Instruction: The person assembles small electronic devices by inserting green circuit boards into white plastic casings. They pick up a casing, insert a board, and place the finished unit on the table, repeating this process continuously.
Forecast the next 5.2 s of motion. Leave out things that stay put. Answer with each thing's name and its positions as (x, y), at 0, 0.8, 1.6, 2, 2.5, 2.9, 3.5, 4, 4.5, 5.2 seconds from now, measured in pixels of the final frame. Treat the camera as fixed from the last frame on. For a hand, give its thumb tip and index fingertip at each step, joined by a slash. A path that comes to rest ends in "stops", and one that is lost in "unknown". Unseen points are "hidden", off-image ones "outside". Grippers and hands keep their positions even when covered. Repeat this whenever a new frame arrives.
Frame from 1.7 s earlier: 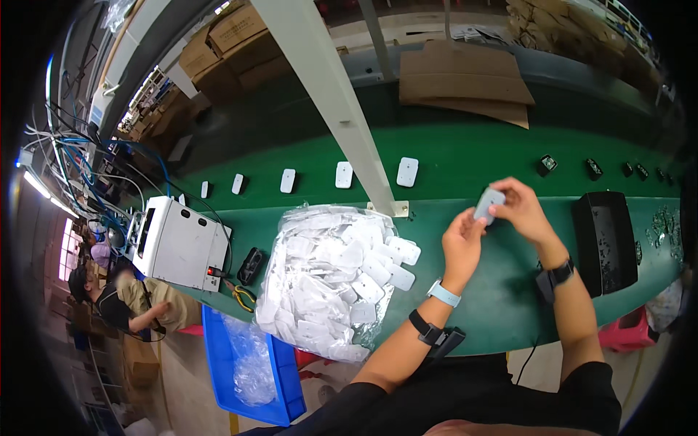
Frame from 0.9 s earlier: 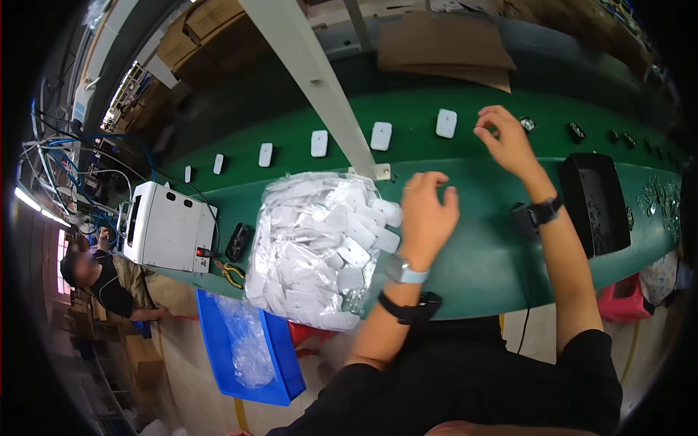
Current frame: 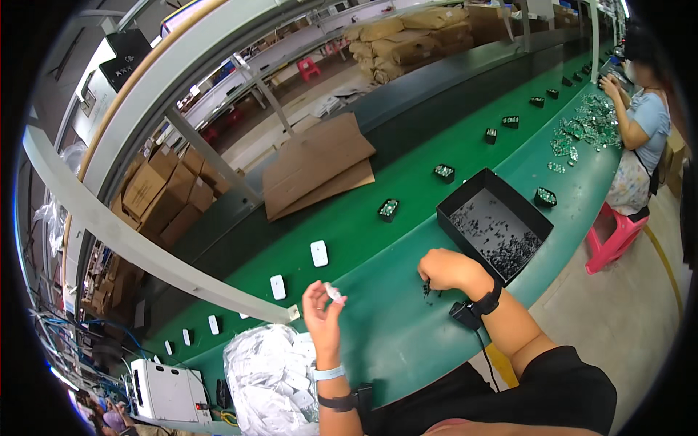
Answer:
white plastic cover: (333, 292) (361, 296) (362, 296) (372, 295) (375, 293) (377, 295) (353, 295) (341, 293) (336, 296) (349, 291)
black housing with circuit board: (388, 208) (388, 208) (388, 208) (388, 208) (388, 208) (388, 208) (359, 226) (358, 255) (364, 281) (370, 279)
small black button pin: hidden hidden (417, 272) (388, 290) (382, 292) (382, 294) hidden hidden hidden (349, 289)
left hand: (338, 299)/(319, 282) (363, 301)/(360, 280) (351, 302)/(364, 280) (359, 298)/(378, 278) (375, 301)/(380, 283) (378, 300)/(384, 288) (355, 294)/(360, 287) (337, 294)/(339, 290) (331, 297)/(336, 290) (336, 296)/(346, 281)
right hand: (438, 280)/(430, 278) (441, 279)/(436, 282) (423, 272)/(416, 267) (394, 290)/(391, 282) (388, 291)/(393, 287) (390, 293)/(389, 277) (363, 253)/(360, 230) (354, 263)/(354, 255) (358, 288)/(357, 271) (375, 275)/(364, 266)

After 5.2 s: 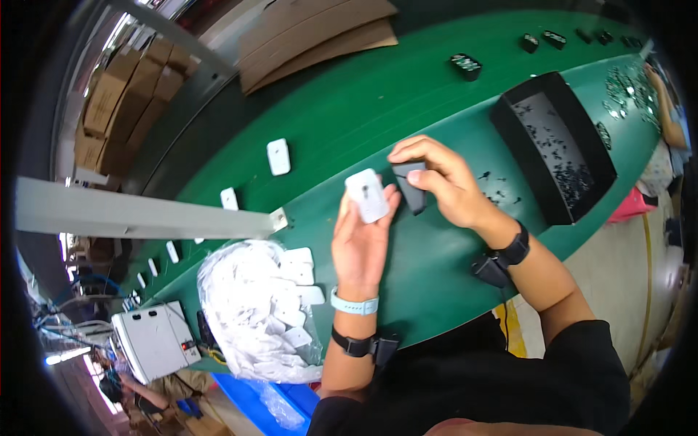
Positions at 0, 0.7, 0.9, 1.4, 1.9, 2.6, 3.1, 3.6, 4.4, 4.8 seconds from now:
white plastic cover: (366, 195) (382, 199) (376, 202) (331, 192) (321, 138) (320, 146) stops
black housing with circuit board: (411, 184) (397, 194) (392, 198) (345, 193) (331, 135) (324, 148) stops
white plastic cover: hidden hidden hidden hidden hidden (313, 292) (314, 276) (357, 234) (400, 211) (394, 206)
left hand: (348, 202)/(360, 177) (392, 204)/(391, 177) (397, 207)/(390, 180) (381, 194)/(332, 177) (388, 194)/(370, 183) (314, 304)/(312, 280) (314, 285)/(313, 266) (351, 233)/(340, 208) (405, 207)/(408, 206) (406, 211)/(391, 190)
right hand: (412, 176)/(396, 160) (406, 192)/(398, 174) (404, 200)/(395, 181) (365, 173)/(364, 150) (346, 125)/(344, 115) (471, 152)/(472, 151) (490, 169)/(483, 169) (484, 209)/(489, 206) (427, 211)/(428, 207) (424, 211)/(427, 206)

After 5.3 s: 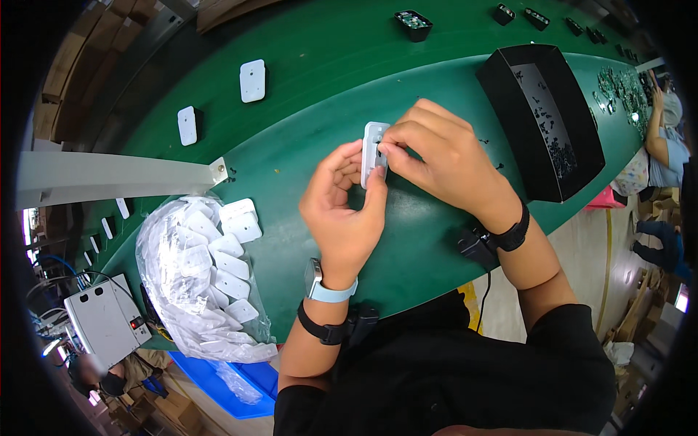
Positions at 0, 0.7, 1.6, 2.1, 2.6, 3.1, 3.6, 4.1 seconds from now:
white plastic cover: (375, 154) (368, 152) (363, 155) (316, 137) (330, 141) (349, 146) (353, 149) (334, 131)
black housing with circuit board: (413, 24) (413, 24) (413, 24) (364, 60) (380, 137) (379, 132) (368, 145) (344, 137)
small black button pin: (378, 145) hidden (369, 151) (313, 132) (328, 136) (349, 140) hidden hidden
left hand: (378, 168)/(359, 140) (372, 164)/(358, 139) (362, 156)/(362, 141) (316, 140)/(326, 125) (303, 145)/(333, 123) (338, 153)/(339, 122) (362, 162)/(349, 128) (353, 148)/(300, 120)
right hand: (391, 151)/(398, 143) (387, 154)/(397, 147) (378, 140)/(379, 101) (366, 74)/(363, 45) (393, 139)/(384, 103) (388, 125)/(383, 101) (377, 144)/(371, 119) (340, 130)/(337, 102)

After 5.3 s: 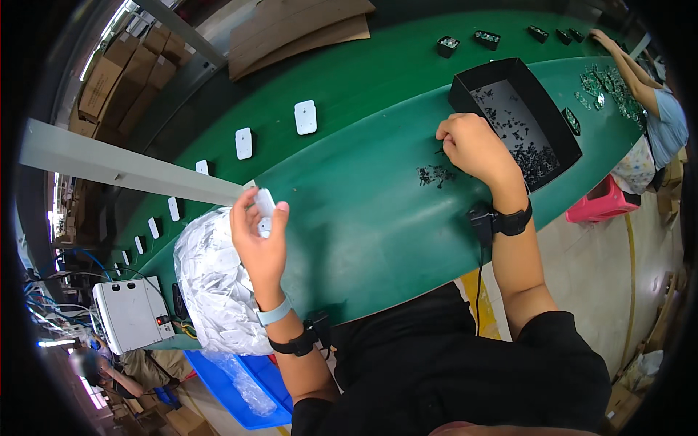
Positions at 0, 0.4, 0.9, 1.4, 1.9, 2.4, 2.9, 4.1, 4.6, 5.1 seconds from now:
white plastic cover: (264, 203) (331, 169) (343, 166) (343, 168) (344, 169) (334, 171) (323, 162) (341, 161) (348, 162) (325, 158)
black housing with circuit board: (447, 46) (447, 46) (447, 46) (447, 46) (447, 46) (447, 46) (401, 44) (351, 164) (357, 165) (331, 164)
small black button pin: hidden hidden (354, 157) (346, 163) (348, 169) (341, 170) (331, 156) (349, 158) hidden hidden
left hand: (279, 205)/(258, 191) (320, 159)/(335, 157) (361, 178)/(359, 164) (360, 180)/(360, 169) (344, 177)/(356, 172) (336, 172)/(340, 177) (329, 162)/(337, 160) (332, 167)/(349, 156) (355, 176)/(360, 161) (348, 169)/(309, 152)
right hand: (449, 137)/(444, 133) (424, 161)/(416, 157) (365, 157)/(360, 145) (358, 161)/(354, 153) (354, 170)/(348, 146) (349, 121)/(350, 103) (397, 47)/(399, 45) (363, 147)/(359, 146) (366, 152)/(363, 149) (342, 157)/(344, 138)

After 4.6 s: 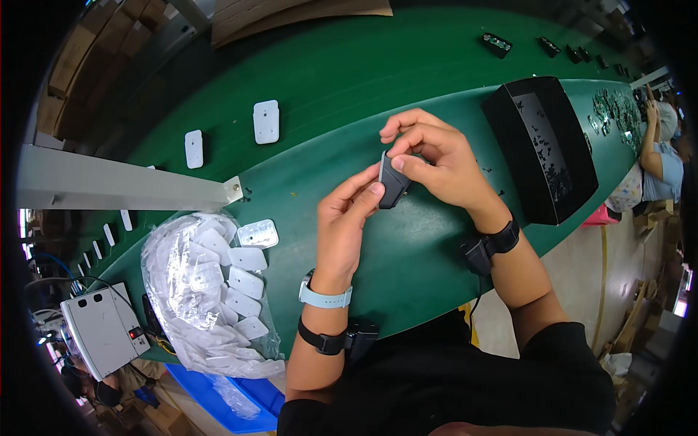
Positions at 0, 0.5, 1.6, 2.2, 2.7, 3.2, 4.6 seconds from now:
white plastic cover: (383, 174) (341, 165) (337, 91) stops
black housing with circuit board: (395, 181) (352, 172) (339, 96) stops
white plastic cover: (248, 258) (248, 258) (244, 254) (229, 258) (376, 184) (380, 179) (384, 183)
left hand: (377, 186)/(380, 165) (368, 176)/(320, 149) (257, 249)/(222, 233) (245, 250)/(205, 238) (341, 174)/(373, 153) (366, 178)/(377, 151) (386, 189)/(387, 164)
right hand: (398, 160)/(395, 155) (358, 157)/(360, 132) (474, 148)/(466, 145) (491, 159)/(484, 152) (417, 173)/(418, 164) (401, 179)/(411, 157) (399, 176)/(403, 156)

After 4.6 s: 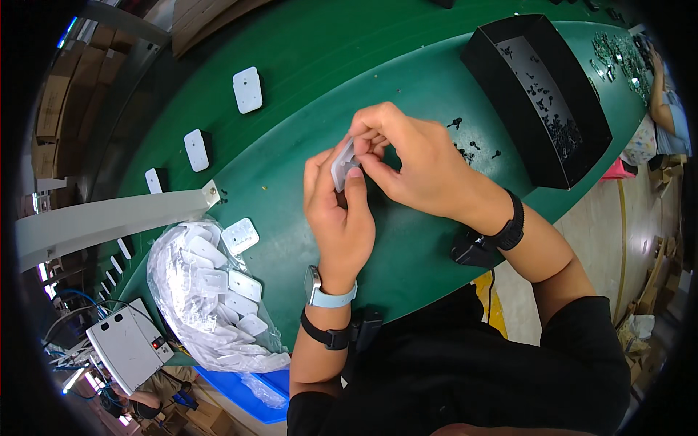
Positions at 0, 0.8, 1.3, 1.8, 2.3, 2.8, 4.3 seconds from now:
white plastic cover: (346, 165) (346, 166) (336, 158) (304, 160) (305, 159) (321, 161) (308, 165)
black housing with circuit board: outside outside (408, 4) (345, 11) (367, 141) (391, 133) (355, 145)
left hand: (354, 169)/(352, 140) (355, 162)/(354, 154) (336, 150)/(344, 144) (302, 154)/(309, 138) (278, 159)/(304, 137) (294, 160)/(320, 136) (285, 171)/(305, 133)
right hand: (365, 153)/(360, 131) (363, 166)/(362, 138) (380, 25)/(376, 4) (338, 24)/(332, 5) (377, 155)/(354, 105) (385, 125)/(378, 111) (330, 154)/(323, 146)

